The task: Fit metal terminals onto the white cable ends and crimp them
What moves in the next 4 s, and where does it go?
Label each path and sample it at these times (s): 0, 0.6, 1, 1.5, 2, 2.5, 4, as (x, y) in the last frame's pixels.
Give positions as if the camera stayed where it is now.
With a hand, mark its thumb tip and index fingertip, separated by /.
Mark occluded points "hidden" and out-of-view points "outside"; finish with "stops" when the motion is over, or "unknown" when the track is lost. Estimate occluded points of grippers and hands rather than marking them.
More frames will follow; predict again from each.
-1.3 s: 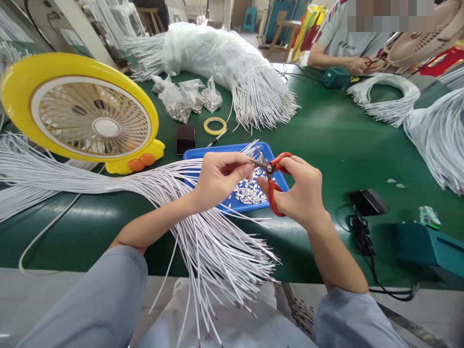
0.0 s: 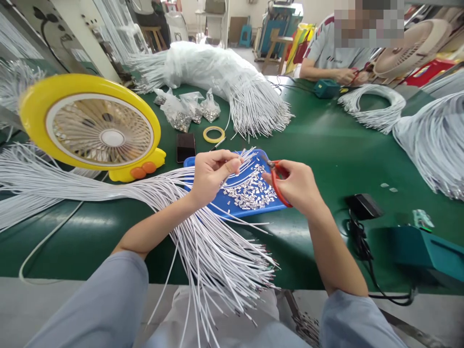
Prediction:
red-handled scissors: (274, 171) (297, 181) (302, 171) (294, 180) (278, 167) (275, 170) (317, 148)
white cable: (234, 162) (253, 188) (254, 185) (253, 183) (262, 206) (266, 238) hidden
left hand: (244, 161)/(245, 166) (267, 189)/(263, 195) (268, 192)/(261, 189) (269, 189)/(258, 186) (271, 207)/(269, 211) (270, 235)/(261, 237) (272, 215)/(266, 229)
right hand: (262, 177)/(272, 180) (264, 188)/(277, 186) (271, 173)/(277, 177) (264, 181)/(275, 182) (267, 174)/(269, 173) (272, 173)/(277, 178) (288, 156)/(293, 155)

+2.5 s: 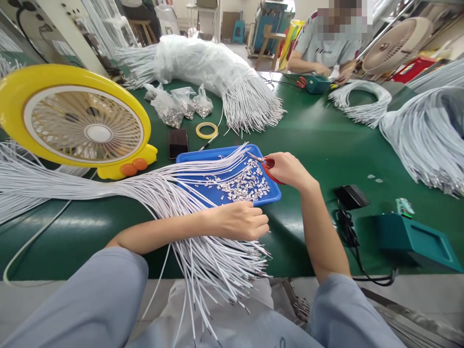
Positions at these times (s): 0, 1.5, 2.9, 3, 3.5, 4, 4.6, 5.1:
red-handled scissors: (267, 163) (304, 138) (290, 156) (289, 153) (280, 157) (285, 160) (275, 153) (280, 156)
white cable: hidden (252, 214) (239, 163) (240, 166) (240, 163) (245, 172) (241, 163) (243, 165)
left hand: (261, 226)/(253, 228) (261, 204)/(256, 218) (251, 167)/(248, 166) (254, 171)/(247, 166) (250, 163)/(249, 166) (259, 179)/(253, 177) (247, 162)/(251, 164) (251, 168)/(250, 168)
right hand: (264, 166)/(269, 172) (277, 147)/(281, 146) (262, 162)/(267, 164) (262, 161)/(268, 162) (256, 161)/(260, 162) (256, 165)/(264, 166) (257, 155)/(264, 156) (258, 161)/(262, 163)

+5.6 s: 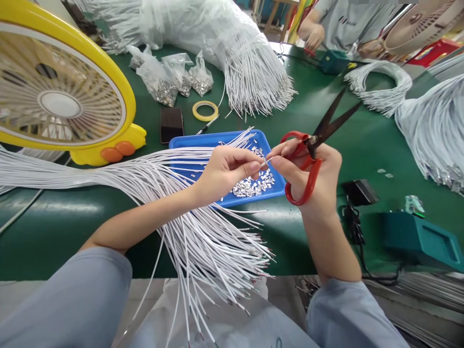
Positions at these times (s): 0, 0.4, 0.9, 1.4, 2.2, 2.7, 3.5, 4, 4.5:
red-handled scissors: (311, 147) (306, 150) (297, 157) (271, 159) (266, 160) (325, 148) (320, 161) (310, 163) (310, 162)
white cable: (256, 167) (257, 167) (253, 157) (247, 151) (245, 151) (253, 161) (258, 171) (254, 169) (254, 167)
left hand: (267, 164)/(268, 173) (269, 170)/(264, 173) (260, 158)/(258, 164) (258, 152)/(259, 153) (257, 149)/(254, 153) (270, 162)/(265, 167) (276, 177)/(264, 179) (263, 168)/(260, 171) (262, 167)/(257, 188)
right hand: (269, 157)/(281, 158) (268, 160)/(281, 160) (274, 156)/(283, 158) (259, 168)/(274, 164) (252, 169)/(268, 169) (277, 155)/(293, 157) (265, 168)/(290, 172) stops

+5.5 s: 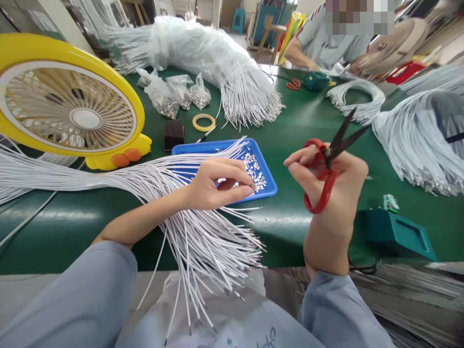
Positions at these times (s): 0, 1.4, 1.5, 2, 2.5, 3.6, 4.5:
red-handled scissors: (327, 159) (435, 168) (455, 168) outside (445, 159) (295, 148) (284, 142)
white cable: (246, 186) (264, 201) hidden hidden hidden hidden hidden
white cable: hidden hidden hidden (214, 174) (236, 170) (234, 159) (229, 152)
left hand: (255, 190)/(254, 195) (272, 204)/(268, 205) (263, 187)/(262, 188) (213, 176)/(213, 174) (245, 168)/(236, 177) (245, 162)/(247, 164) (236, 151)/(239, 155)
right hand: (288, 163)/(302, 166) (360, 158)/(381, 180) (369, 159)/(389, 180) (376, 163)/(392, 179) (365, 148)/(378, 164) (254, 151)/(264, 154) (249, 148)/(258, 149)

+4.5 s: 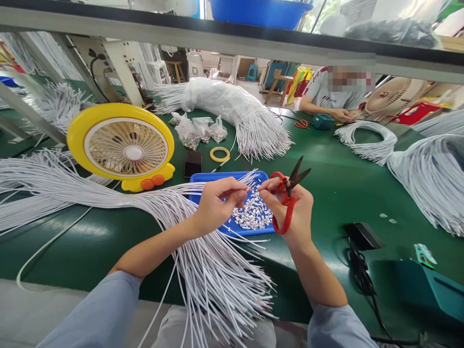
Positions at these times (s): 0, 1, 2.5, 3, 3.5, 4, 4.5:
red-handled scissors: (289, 189) (285, 190) (252, 193) (281, 195) (283, 196) (287, 188) (276, 197)
left hand: (248, 191)/(250, 195) (254, 195)/(252, 201) (244, 186)/(243, 193) (254, 199)/(252, 203) (260, 200)/(254, 205) (258, 199)/(250, 195) (258, 198)/(248, 197)
right hand: (259, 190)/(266, 192) (256, 190)/(264, 192) (242, 197)/(258, 201) (257, 194)/(266, 196) (253, 196)/(267, 198) (259, 188)/(267, 192) (254, 192)/(262, 194)

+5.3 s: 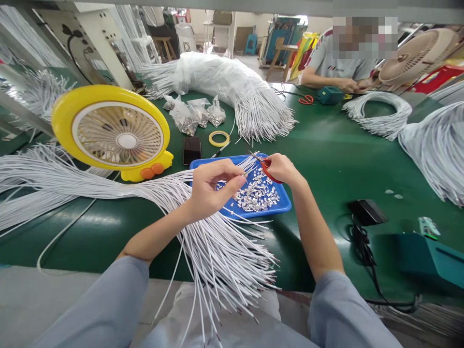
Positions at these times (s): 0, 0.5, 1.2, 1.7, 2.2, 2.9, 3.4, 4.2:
red-handled scissors: (266, 164) (266, 165) (283, 154) (296, 145) (314, 154) (283, 176) (284, 171) (287, 165)
white cable: (239, 178) (254, 217) hidden hidden hidden hidden hidden hidden
white cable: hidden hidden (226, 173) (230, 172) (254, 190) (246, 176) (245, 178) (245, 172)
left hand: (245, 179)/(248, 181) (260, 215)/(258, 215) (225, 182)/(223, 178) (226, 176)/(230, 177) (260, 194)/(264, 199) (256, 177)/(253, 181) (256, 175)/(252, 187) (255, 172)/(255, 179)
right hand: (260, 169)/(266, 172) (263, 168)/(269, 172) (275, 156)/(285, 161) (286, 146)/(292, 152) (280, 155)/(283, 164) (255, 177)/(264, 176) (254, 176)/(265, 176) (262, 168)/(267, 169)

